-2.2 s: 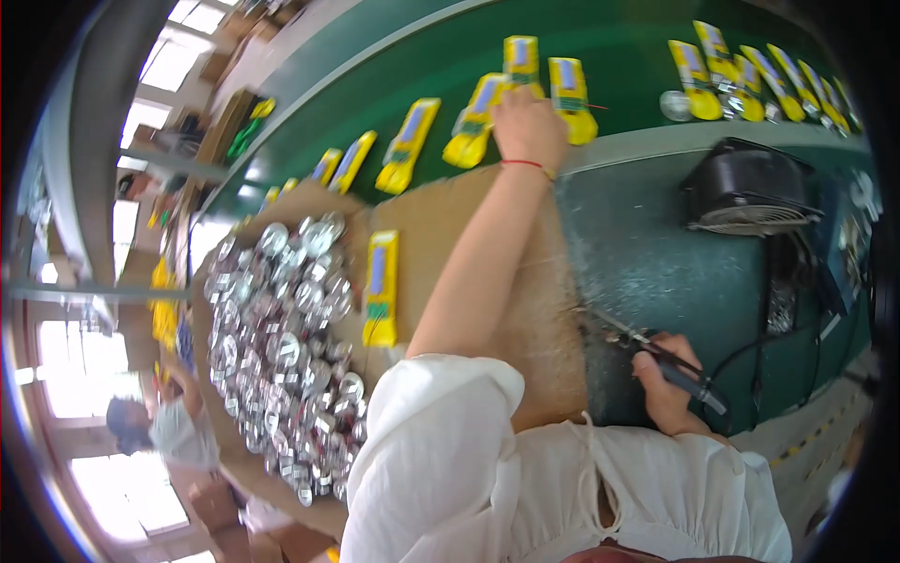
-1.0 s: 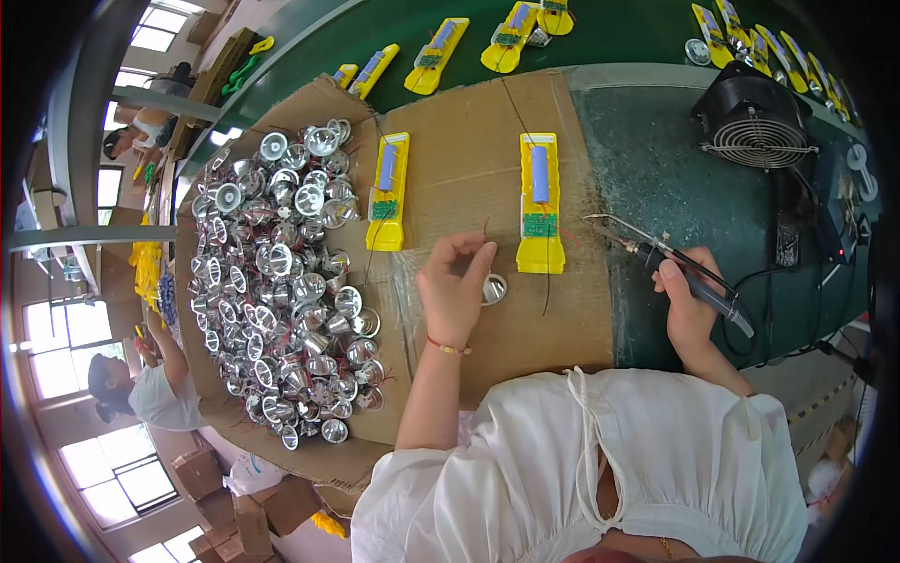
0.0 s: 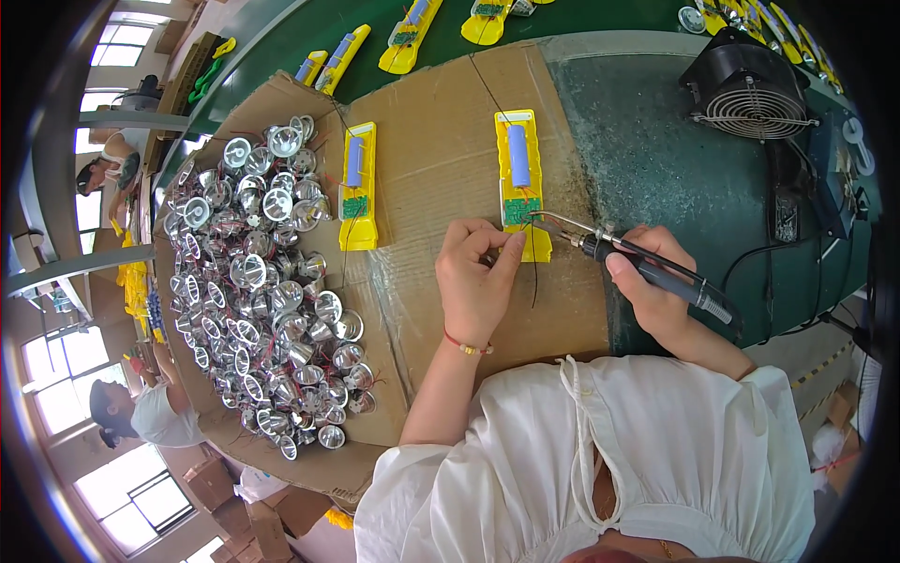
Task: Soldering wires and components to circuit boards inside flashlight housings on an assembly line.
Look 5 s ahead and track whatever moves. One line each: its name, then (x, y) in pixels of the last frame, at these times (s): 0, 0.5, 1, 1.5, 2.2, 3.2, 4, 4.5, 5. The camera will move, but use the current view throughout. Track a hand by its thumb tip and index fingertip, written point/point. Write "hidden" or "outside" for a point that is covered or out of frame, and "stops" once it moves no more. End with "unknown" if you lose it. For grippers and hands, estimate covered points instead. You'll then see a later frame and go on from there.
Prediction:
soldering iron with solder feeder: (654, 267) (663, 267) (658, 265) (651, 257) (686, 265) (695, 248) (661, 283) (653, 283) (651, 277)
yellow flashlight housing: (522, 186) (522, 186) (522, 186) (522, 186) (524, 183) outside stops
yellow flashlight housing: (487, 14) (487, 14) (487, 14) (487, 14) (487, 14) (515, 146) (517, 199) stops
silver reflector with wires: hidden hidden hidden hidden (507, 271) (613, 17) stops
left hand: (516, 235)/(508, 235) (516, 233)/(507, 234) (509, 226)/(504, 239) (510, 226)/(506, 235) (492, 219)/(495, 228) (468, 169)/(457, 173) (493, 249)/(487, 250) (512, 245)/(506, 248) (511, 244)/(505, 249)
right hand: (610, 254)/(623, 252) (624, 249)/(635, 244) (616, 249)/(627, 243) (607, 238)/(615, 236) (650, 242)/(660, 241) (666, 227)/(668, 228) (619, 272)/(632, 264) (611, 270)/(623, 267) (604, 260)/(617, 257)

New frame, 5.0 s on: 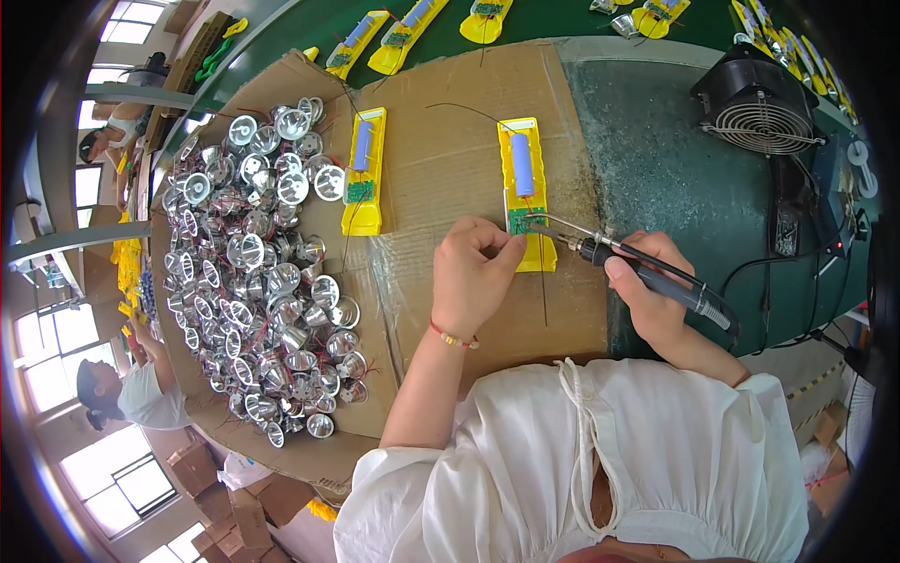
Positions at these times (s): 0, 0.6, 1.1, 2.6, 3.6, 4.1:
soldering iron with solder feeder: (654, 279) (679, 268) (697, 263) (703, 267) (694, 272) (687, 286)
yellow flashlight housing: (526, 194) (526, 194) (542, 166) outside stops
silver reflector with wires: hidden hidden (571, 256) (593, 21) stops
silver reflector with wires: hidden hidden hidden (310, 203) (407, 240) (518, 331)
left hand: (516, 238)/(509, 242) (513, 241)/(507, 246) (526, 214)/(517, 220) (335, 188)/(312, 192) (394, 208)/(382, 222) (506, 282)/(501, 273)
right hand: (609, 259)/(621, 257) (644, 245)/(650, 244) (660, 233)/(666, 237) (663, 236)/(665, 238) (654, 243)/(658, 245) (638, 263)/(646, 257)

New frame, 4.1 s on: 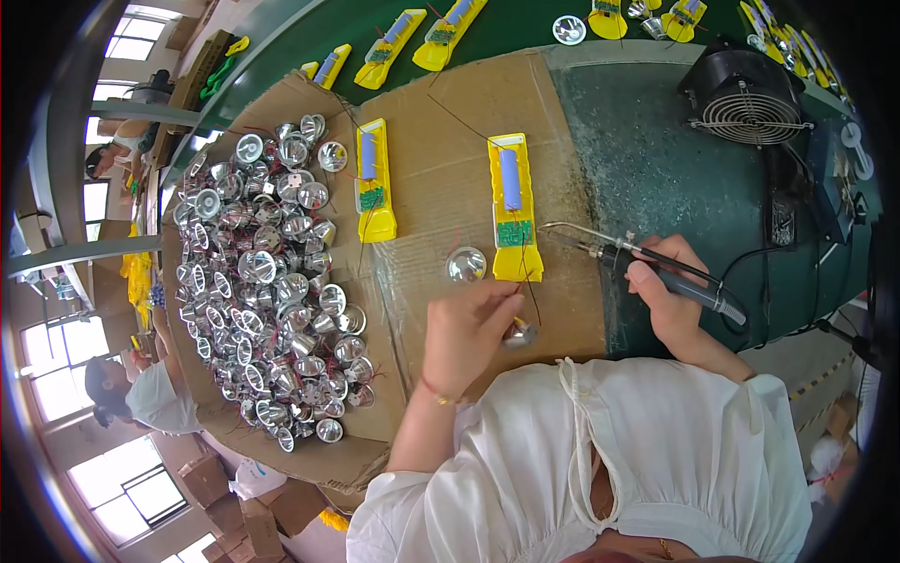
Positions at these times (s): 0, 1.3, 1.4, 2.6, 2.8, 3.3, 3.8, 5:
soldering iron with solder feeder: (681, 283) (646, 292) (646, 292) (646, 284) (644, 280) (660, 280) (685, 273) (695, 256)
yellow flashlight housing: (513, 207) (513, 207) (513, 207) (513, 207) (513, 207) (513, 207) (518, 201) (587, 10)
silver reflector with wires: (517, 332) (482, 277) (482, 277) (477, 273) (477, 271) (477, 270) (489, 271) (552, 30)
silver reflector with wires: (465, 265) (465, 265) (465, 265) (465, 265) (465, 265) (465, 265) hidden (363, 290)
left hand: (505, 285)/(501, 277) (512, 263)/(500, 270) (512, 262)/(501, 270) (505, 256)/(497, 265) (502, 249)/(494, 260) (504, 253)/(498, 261) (482, 253)/(468, 255) (394, 272)/(364, 253)
right hand: (631, 263)/(640, 257) (606, 278)/(620, 274) (606, 279)/(620, 275) (603, 270)/(614, 263) (599, 265)/(610, 259) (619, 264)/(629, 258) (644, 248)/(652, 246) (664, 228)/(667, 228)

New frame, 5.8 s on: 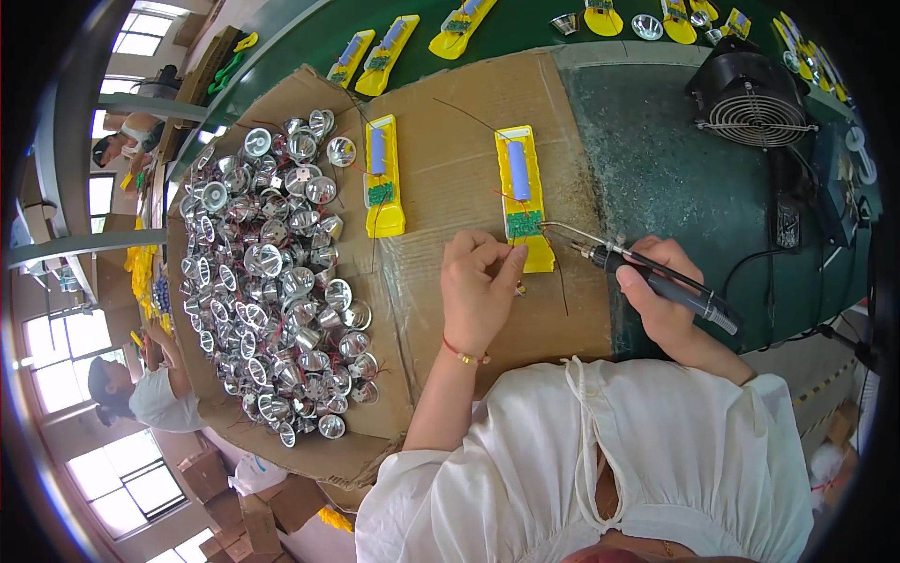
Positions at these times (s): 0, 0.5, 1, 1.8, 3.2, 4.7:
soldering iron with solder feeder: (664, 283) (654, 279) (653, 274) (651, 268) (703, 250) (646, 261)
yellow flashlight housing: (461, 24) (461, 24) (461, 24) (461, 24) (516, 133) (528, 188)
silver reflector with wires: (517, 287) (516, 287) (517, 285) hidden (590, 13) (590, 13)
left hand: (517, 248)/(509, 250) (518, 247)/(511, 249) (519, 247)/(511, 250) (520, 249)/(516, 253) (536, 185)/(511, 138) (507, 231)/(504, 239)

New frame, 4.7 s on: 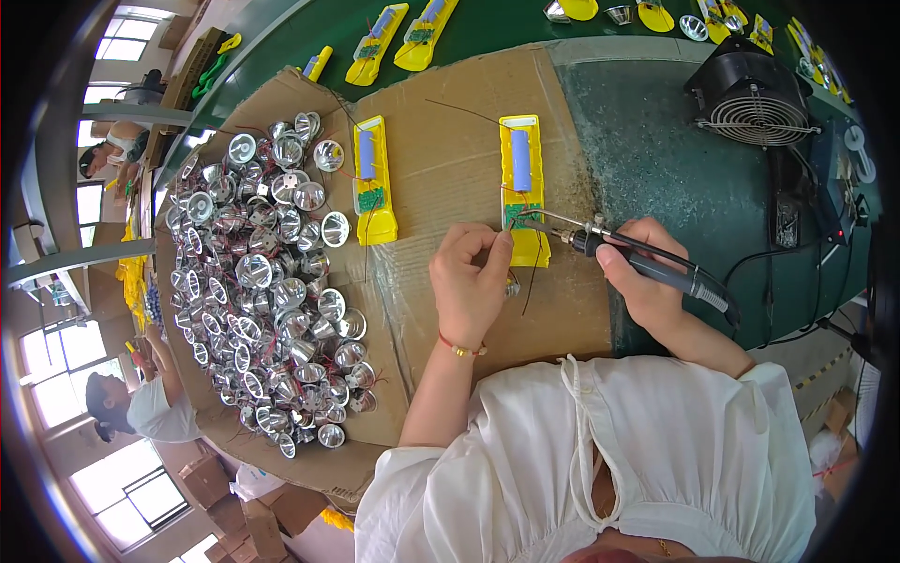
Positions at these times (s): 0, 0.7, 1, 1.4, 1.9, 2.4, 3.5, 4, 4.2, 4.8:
soldering iron with solder feeder: (647, 265) (660, 269) (652, 274) (670, 271) (695, 266) (695, 254) (701, 265) (652, 277) (641, 267) (646, 260)
yellow flashlight housing: (523, 190) (523, 190) (523, 190) (523, 190) (536, 167) (543, 1) stops
yellow flashlight housing: (371, 180) (371, 180) (371, 180) (371, 180) (371, 180) (373, 181) (498, 192) stops
silver reflector with wires: (510, 284) (513, 286) (515, 294) (515, 296) (541, 270) (552, 28) stops
left hand: (503, 234)/(500, 242) (509, 241)/(506, 243) (513, 238)/(510, 240) (511, 238)/(508, 241) (512, 218)/(510, 227) (394, 153)/(361, 123) (415, 235)/(405, 230) (476, 244)/(474, 244) (489, 239)/(482, 242) unknown
right hand: (601, 248)/(612, 245) (616, 251)/(628, 249) (610, 258)/(624, 254) (630, 254)/(640, 248) (658, 241)/(665, 240) (659, 229)/(664, 231) (659, 235)/(662, 235) (611, 263)/(623, 255) (596, 256)/(609, 248) (603, 243)/(614, 238)

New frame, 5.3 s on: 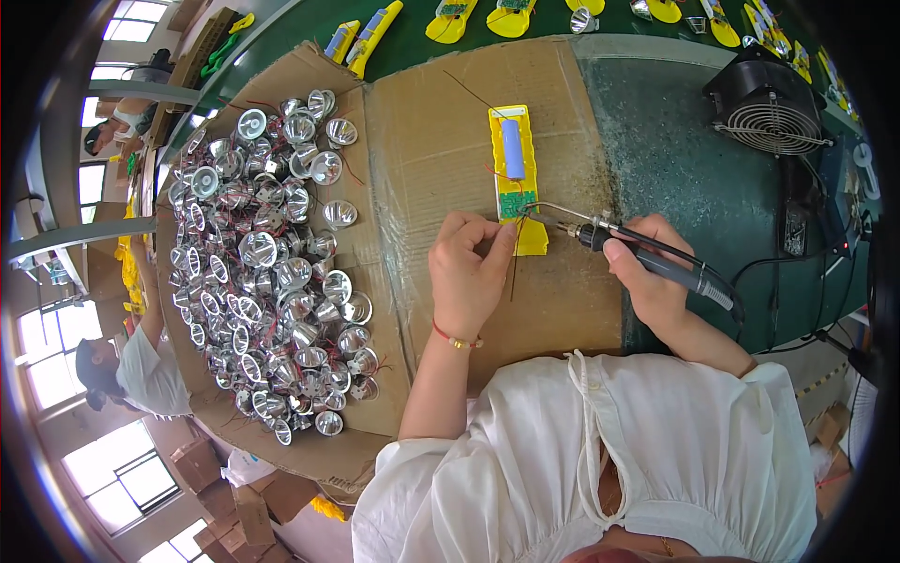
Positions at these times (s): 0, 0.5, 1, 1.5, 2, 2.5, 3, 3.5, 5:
soldering iron with solder feeder: (652, 260) (666, 253) (656, 251) (644, 246) (675, 248) (698, 245) (695, 259) (706, 251) (655, 246)
yellow flashlight housing: (516, 180) (516, 180) (516, 180) (516, 180) (516, 180) (500, 113) outside outside outside
yellow flashlight housing: (512, 11) (512, 11) (512, 11) (512, 11) (512, 11) (512, 11) (512, 11) (513, 56) (517, 161)
yellow flashlight housing: (451, 14) (451, 14) (451, 14) (451, 14) (451, 14) (451, 14) (451, 14) (469, 47) (453, 140)
silver reflector with wires: hidden hidden hidden hidden hidden (488, 212) (479, 96) (468, 4) (468, 4)
left hand: (507, 227)/(499, 231) (509, 228)/(499, 230) (504, 220)/(494, 229) (502, 220)/(496, 231) (500, 220)/(494, 231) (469, 167)/(467, 168) outside (480, 125)/(477, 119) (507, 206)/(499, 207)
right hand: (608, 241)/(618, 239) (626, 232)/(636, 228) (613, 237)/(623, 230) (600, 233)/(610, 227) (634, 228)/(644, 224) (662, 221)/(670, 221) (651, 239)/(664, 234) (667, 223)/(673, 220) (607, 227)/(619, 223)

